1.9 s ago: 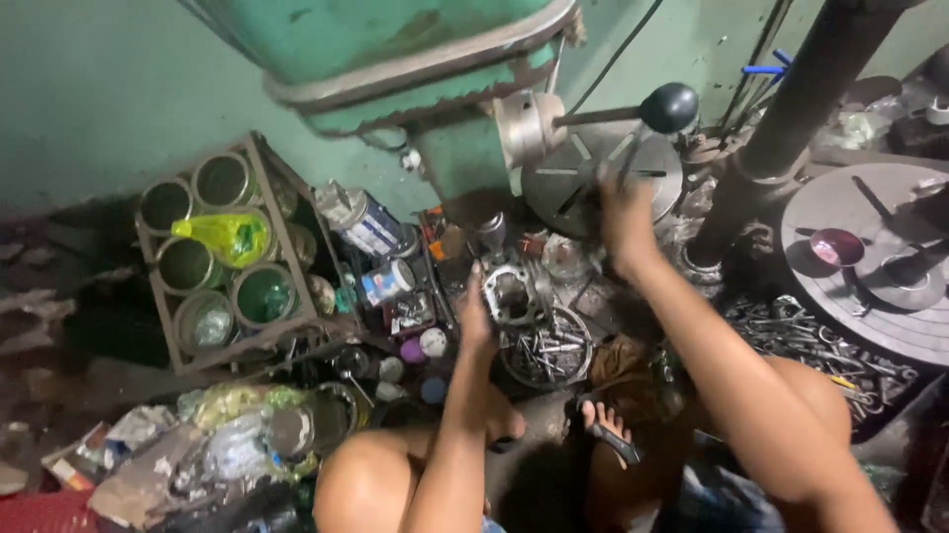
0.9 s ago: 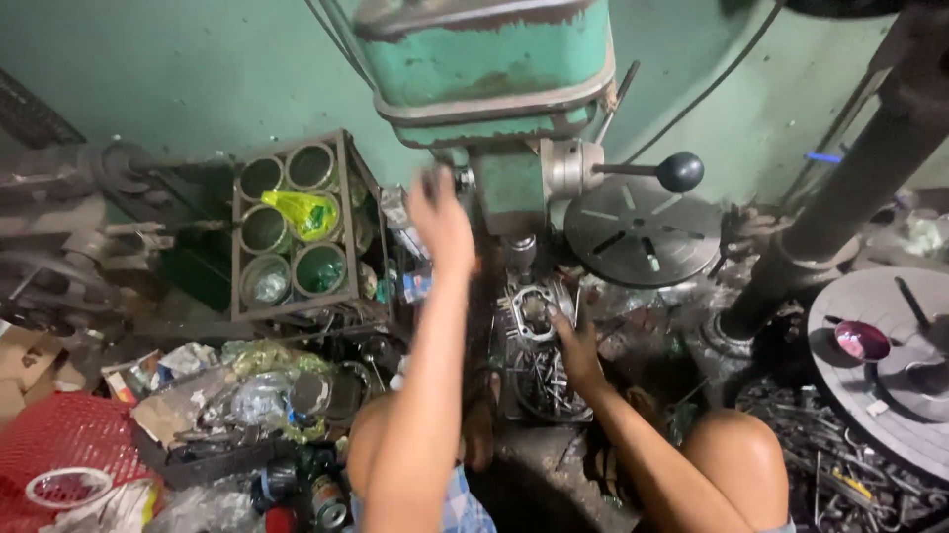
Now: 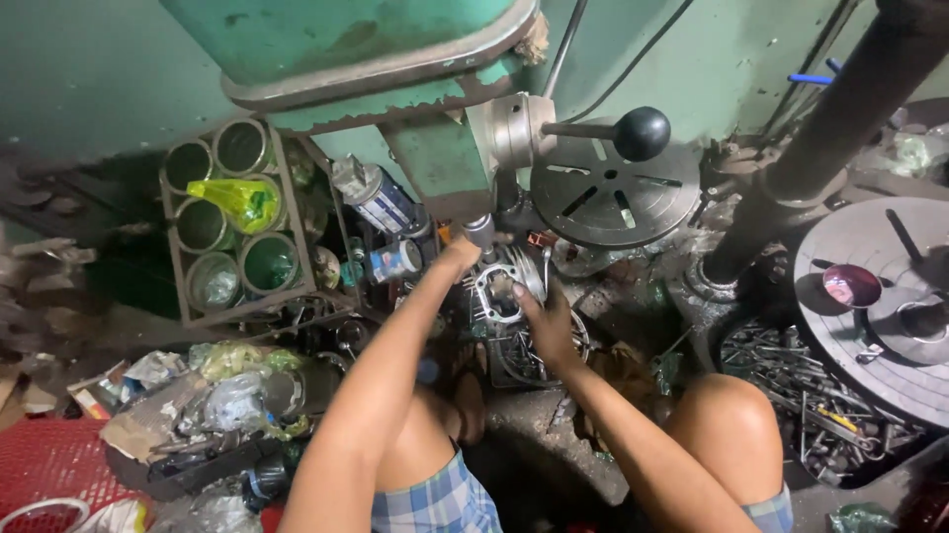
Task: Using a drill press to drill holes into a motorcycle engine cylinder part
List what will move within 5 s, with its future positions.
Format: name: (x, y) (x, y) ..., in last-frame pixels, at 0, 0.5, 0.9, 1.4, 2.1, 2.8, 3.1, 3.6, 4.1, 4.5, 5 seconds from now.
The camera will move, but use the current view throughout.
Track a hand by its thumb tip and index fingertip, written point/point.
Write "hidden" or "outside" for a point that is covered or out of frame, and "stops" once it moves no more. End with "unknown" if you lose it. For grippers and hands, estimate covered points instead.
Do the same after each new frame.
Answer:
finned silver motorcycle cylinder head: (501, 293) (504, 288) (504, 288) (508, 288) (506, 292) (508, 285) (506, 291) (506, 287) (505, 290) (505, 291) (541, 290)
left hand: (501, 229)/(500, 235) (512, 224)/(501, 228) (517, 226)/(490, 229) (516, 228)/(495, 242) (518, 233)/(507, 238) (515, 228)/(502, 235) (523, 221)/(506, 238) (514, 225)/(504, 232) (514, 226)/(502, 234) (510, 237)/(508, 233) (505, 229)/(475, 236)
right hand: (513, 286)/(528, 270) (507, 270)/(526, 258) (522, 271)/(545, 255) (529, 275)/(545, 257) (528, 268)/(546, 250) (527, 273)/(541, 254) (528, 270)/(551, 261) (518, 261)/(542, 249) (523, 264)/(544, 252) (523, 276)/(541, 264) (556, 279)/(575, 272)

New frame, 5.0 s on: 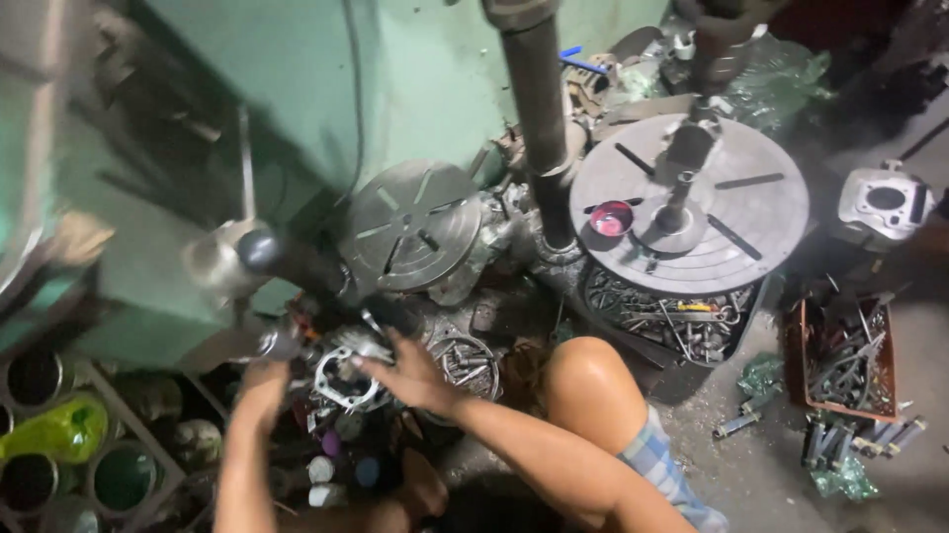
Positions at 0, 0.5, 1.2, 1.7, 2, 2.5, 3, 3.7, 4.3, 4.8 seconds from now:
finned silver motorcycle cylinder head: (347, 378) (363, 368) (362, 365) (363, 367) (365, 368) (369, 367) (367, 365) (345, 383) (342, 382) (332, 382)
left hand: (308, 331)/(291, 349) (583, 275)/(580, 246) (625, 242)/(618, 190) (619, 231)/(612, 213) (616, 232)/(604, 225) (618, 229)/(621, 217) (614, 228)/(616, 196) (276, 409)/(271, 405) (303, 390)/(329, 384) (290, 391)/(313, 392)
right hand: (344, 366)/(381, 338) (370, 348)/(402, 317) (382, 346)/(399, 324) (372, 347)/(399, 318) (374, 347)/(403, 319) (377, 346)/(407, 316) (376, 347)/(400, 321) (345, 371)/(383, 341) (328, 376)/(367, 348) (327, 373)/(371, 343)

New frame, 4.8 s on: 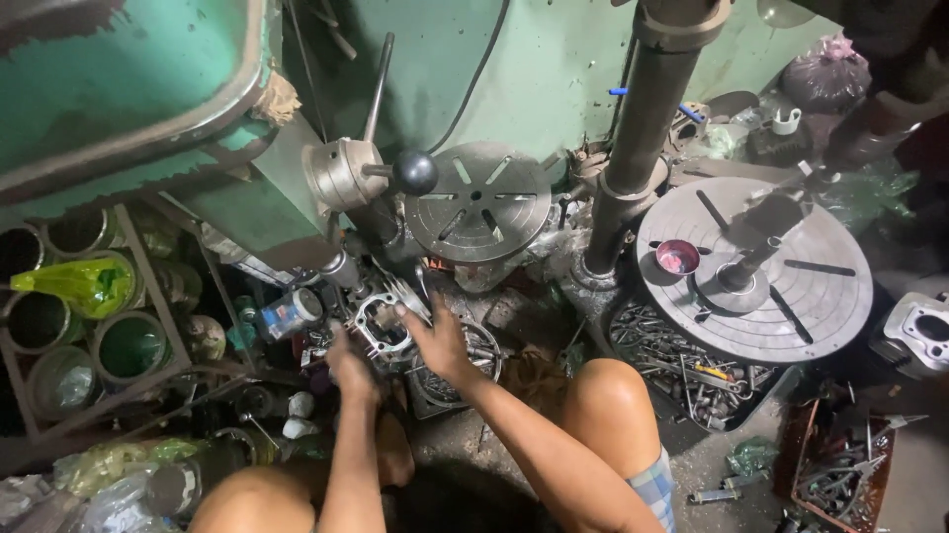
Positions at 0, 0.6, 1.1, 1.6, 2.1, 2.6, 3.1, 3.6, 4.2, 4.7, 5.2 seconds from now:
left hand: (330, 318)/(345, 327) (391, 248)/(374, 252) (400, 251)/(384, 254) (398, 266)/(381, 258) (391, 256)/(376, 261) (387, 256)/(373, 263) (383, 260)/(371, 266) (389, 254)/(374, 265) (387, 251)/(375, 267) (382, 250)/(372, 269) (388, 246)/(379, 266)
right hand: (388, 310)/(424, 298) (398, 307)/(423, 295) (390, 300)/(412, 285) (387, 296)/(416, 282) (389, 296)/(413, 278) (389, 294)/(418, 279) (381, 294)/(410, 283) (385, 292)/(411, 282) (390, 294)/(414, 280) (381, 291)/(413, 281) (378, 288)/(406, 277)

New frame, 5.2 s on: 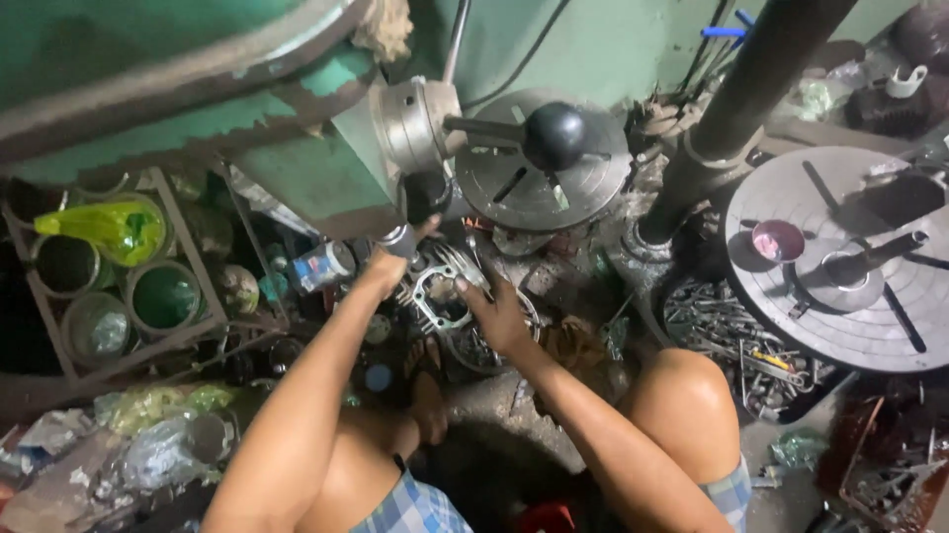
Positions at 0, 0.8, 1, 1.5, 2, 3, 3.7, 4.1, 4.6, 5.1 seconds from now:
finned silver motorcycle cylinder head: (443, 296) (445, 299) (443, 300) (445, 301) (445, 299) (446, 297) (453, 288) stops
left hand: (449, 215)/(431, 233) (452, 217)/(431, 227) (446, 220)/(423, 229) (453, 220)/(424, 233) (445, 221)/(422, 234) (448, 221)/(424, 238) (419, 246)/(417, 252) (413, 245)/(420, 257) stops
right hand: (447, 269)/(469, 253) (455, 277)/(478, 258) (452, 275)/(477, 258) (450, 275)/(477, 260) (458, 278)/(478, 260) (460, 279)/(478, 261) (475, 261)/(503, 265) (472, 257)/(492, 257) (472, 253)/(496, 255) (471, 257)/(504, 262)

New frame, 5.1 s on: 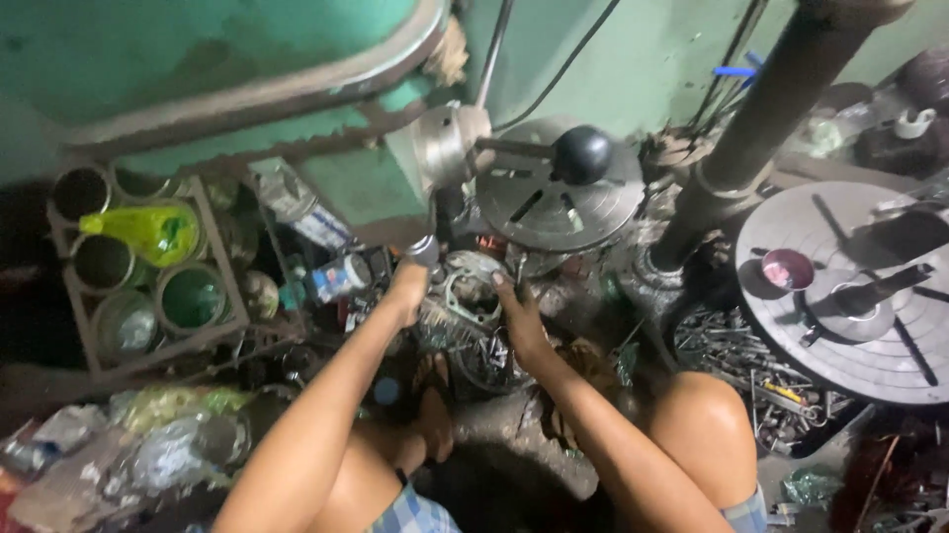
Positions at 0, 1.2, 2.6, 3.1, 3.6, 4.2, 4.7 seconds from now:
finned silver motorcycle cylinder head: (472, 295) (470, 299) (469, 305) (468, 299) (473, 301) (488, 303) (510, 298)
left hand: (436, 261)/(442, 271) (433, 256)/(436, 271) (436, 256)/(440, 262) (435, 249)/(436, 254) (419, 277)/(408, 286) (795, 304)/(820, 273) (802, 300)/(810, 285)
right hand: (491, 267)/(520, 276) (466, 271)/(509, 279) (487, 284)/(514, 286) (483, 278)/(512, 278) (495, 270)/(525, 268) (519, 289)/(539, 296) (547, 280)/(553, 292)

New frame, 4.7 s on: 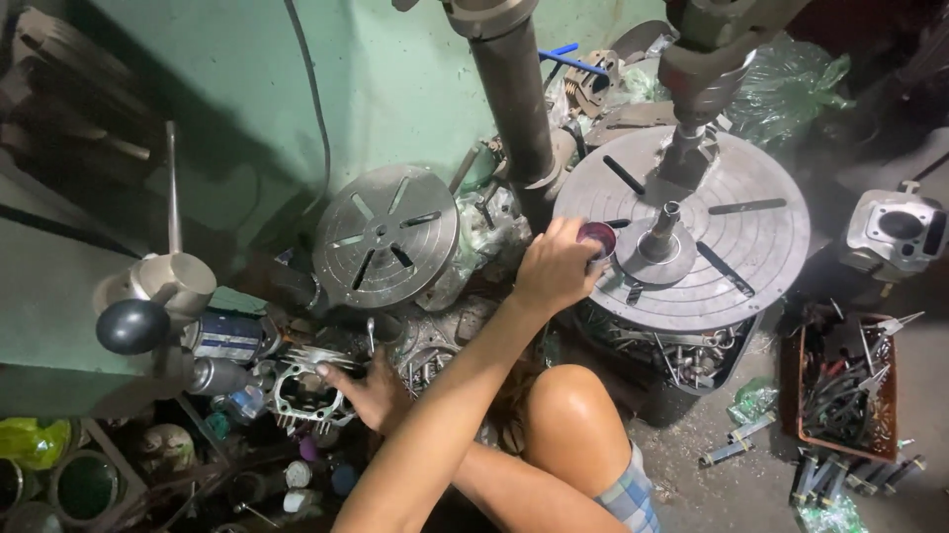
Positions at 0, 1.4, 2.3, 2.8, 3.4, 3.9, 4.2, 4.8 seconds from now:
finned silver motorcycle cylinder head: (308, 392) (306, 397) (310, 394) (301, 406) (300, 400) (298, 400) (292, 406) (311, 396)
left hand: (602, 266)/(601, 251) (373, 385)/(348, 376) (274, 426)/(306, 424) (259, 421)/(287, 421) (271, 424)/(301, 408) (259, 425)/(289, 438) (231, 420)/(269, 420) (267, 356)/(269, 350)
right hand: (320, 368)/(376, 355) (326, 383)/(378, 349) (298, 387)/(362, 364) (280, 396)/(348, 370) (243, 401)/(321, 367) (272, 393)/(346, 365) (292, 394)/(360, 366) (308, 389)/(308, 377)

